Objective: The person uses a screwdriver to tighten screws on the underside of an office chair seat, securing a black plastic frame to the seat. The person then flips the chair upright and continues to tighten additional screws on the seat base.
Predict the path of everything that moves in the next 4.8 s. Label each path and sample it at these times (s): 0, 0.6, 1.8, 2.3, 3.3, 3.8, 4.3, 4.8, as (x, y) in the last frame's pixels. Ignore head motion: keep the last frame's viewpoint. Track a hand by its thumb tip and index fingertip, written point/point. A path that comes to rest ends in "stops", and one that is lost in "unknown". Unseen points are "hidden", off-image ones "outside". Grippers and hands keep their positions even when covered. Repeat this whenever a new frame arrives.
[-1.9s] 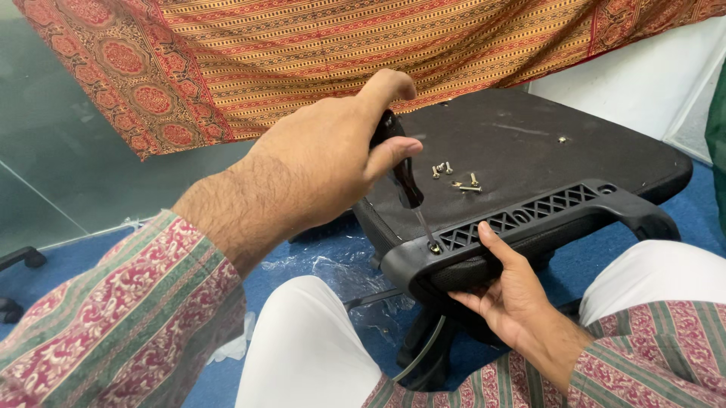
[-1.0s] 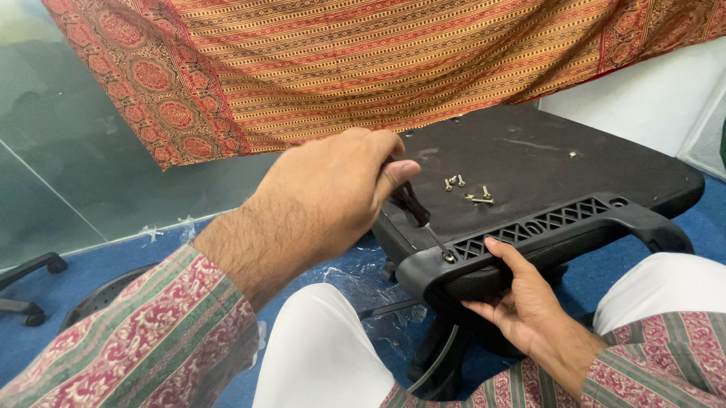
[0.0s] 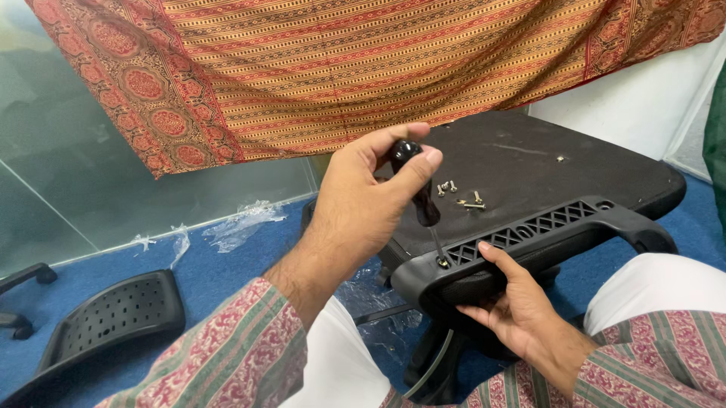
left hand: (444, 146)/(439, 125) (426, 153)/(400, 162) (418, 130)/(403, 133) (407, 131)/(403, 133) (384, 128)/(393, 138) (386, 132)/(398, 135) (384, 131)/(403, 135) (381, 134)/(402, 140)

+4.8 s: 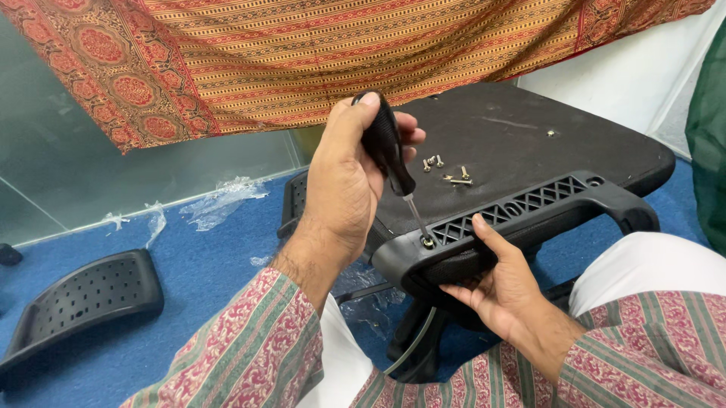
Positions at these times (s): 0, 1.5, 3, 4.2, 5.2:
black-handled screwdriver: (397, 169) (390, 172) (384, 168) (378, 227) (378, 230)
left hand: (361, 102)/(383, 109) (364, 97)/(377, 114) (393, 117)/(377, 119) (413, 231)/(385, 232) (424, 259)/(383, 249)
right hand: (479, 220)/(454, 239) (478, 219)/(455, 240) (479, 218)/(455, 239) (465, 228)/(478, 216) (435, 244)/(439, 237)

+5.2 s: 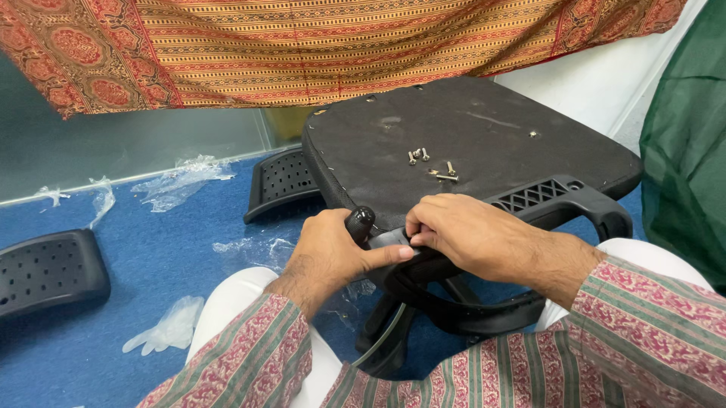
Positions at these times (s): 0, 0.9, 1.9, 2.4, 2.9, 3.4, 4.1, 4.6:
left hand: (406, 259)/(361, 246) (409, 255)/(369, 238) (399, 238)/(365, 241) stops
right hand: (418, 244)/(422, 237) (414, 239)/(422, 235) (415, 244)/(412, 236) (410, 245)/(408, 237) (407, 247)/(404, 238) (403, 249)/(426, 248) (403, 248)/(424, 228) (411, 230)/(407, 227)

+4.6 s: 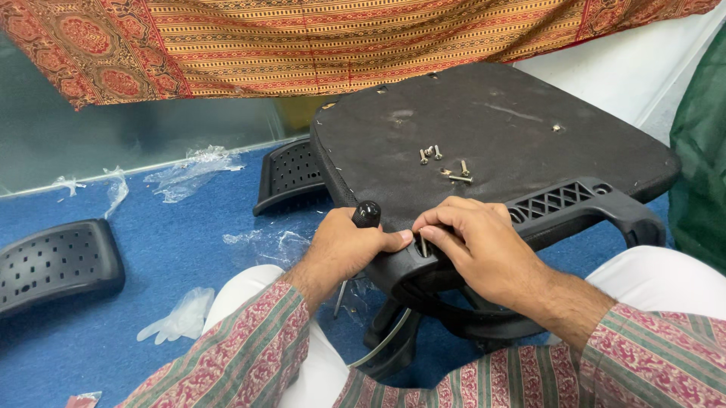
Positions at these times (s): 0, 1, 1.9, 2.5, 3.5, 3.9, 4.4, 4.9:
black-handled screwdriver: (364, 222) (365, 220) (358, 224) (379, 224) (387, 226) (397, 258) (392, 265) (416, 293)
black plastic armrest with lattice bracket: (517, 222) (518, 222) (516, 223) (514, 214) (511, 208) (525, 238) (496, 260) (480, 294)
silver screw: (423, 245) (488, 157) (474, 153) stops
left hand: (406, 240)/(385, 243) (407, 235)/(390, 237) (411, 232)/(376, 244) (421, 270)/(384, 227) (408, 256)/(393, 227) (422, 286)/(410, 254) (402, 321)/(386, 285) (414, 314)/(415, 295)
right hand: (423, 231)/(419, 227) (488, 152)/(489, 149) (513, 205)/(553, 226) (498, 208)/(534, 223) (514, 201)/(515, 212) (495, 207)/(495, 221) (472, 250)/(473, 261) (448, 287)/(448, 296)

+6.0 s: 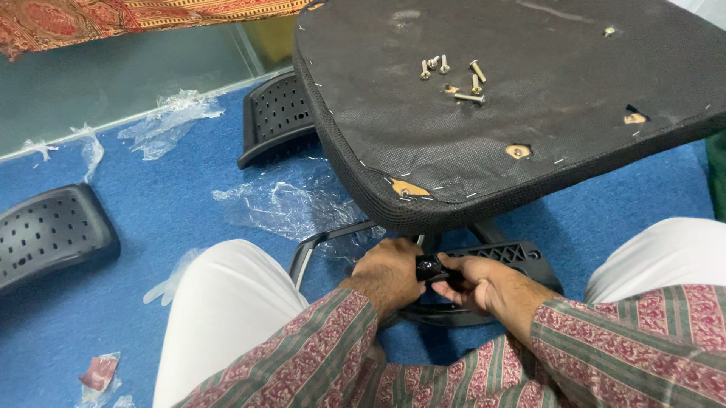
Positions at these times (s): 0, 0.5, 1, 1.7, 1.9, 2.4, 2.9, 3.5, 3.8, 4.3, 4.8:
black-handled screwdriver: (425, 269) (420, 267) (421, 268) (451, 248) (496, 226) (591, 54) (582, 52) (553, 74) (555, 78) (544, 80) (568, 26)
black plastic armrest with lattice bracket: (479, 258) (468, 256) (445, 260) (468, 284) stops
black chair seat: (505, 74) (505, 74) (505, 74) (505, 74) (505, 74) (515, 47) (502, 57) (480, 84) (475, 93) (477, 91) (466, 92)
left hand: (423, 280)/(411, 257) (416, 280)/(411, 271) (421, 286)/(412, 277) (452, 281)/(450, 251) (509, 265)/(505, 219) (425, 140)/(325, 162) (412, 150)/(355, 150) (342, 168)/(332, 168) (313, 156)/(319, 165) (412, 156)/(324, 220) (391, 148)/(312, 163)
right hand: (442, 255)/(439, 264) (448, 246)/(441, 262) (437, 231)/(425, 238) (478, 296)/(456, 274) (472, 277)/(454, 247) (555, 76)/(540, 90) (557, 49)/(553, 76) (550, 60)/(534, 86) (539, 65)/(536, 85) (532, 67)/(523, 89) (546, 34)/(548, 42)

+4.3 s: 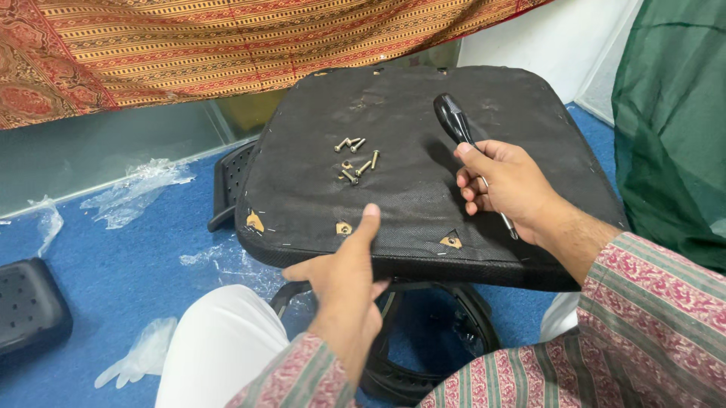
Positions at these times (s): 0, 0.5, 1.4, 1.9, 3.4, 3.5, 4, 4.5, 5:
black-handled screwdriver: (471, 156) (483, 119) (467, 114) (470, 84) (464, 141) (463, 157) (457, 173) (451, 180) (448, 176)
left hand: (371, 218)/(290, 278) (352, 211)/(279, 225) (439, 226)/(425, 200) (424, 216)/(417, 187) (435, 206)/(421, 205) (437, 203)/(423, 204) (433, 212)/(437, 202) (436, 210)/(430, 203) (433, 202)/(418, 203)
right hand: (460, 147)/(457, 162) (468, 124)/(471, 129) (460, 126)/(452, 120) (459, 111)/(450, 88) (457, 137)/(451, 155) (458, 149)/(448, 162) (446, 174)/(440, 166) (448, 195)/(457, 168) (436, 221)/(440, 194)

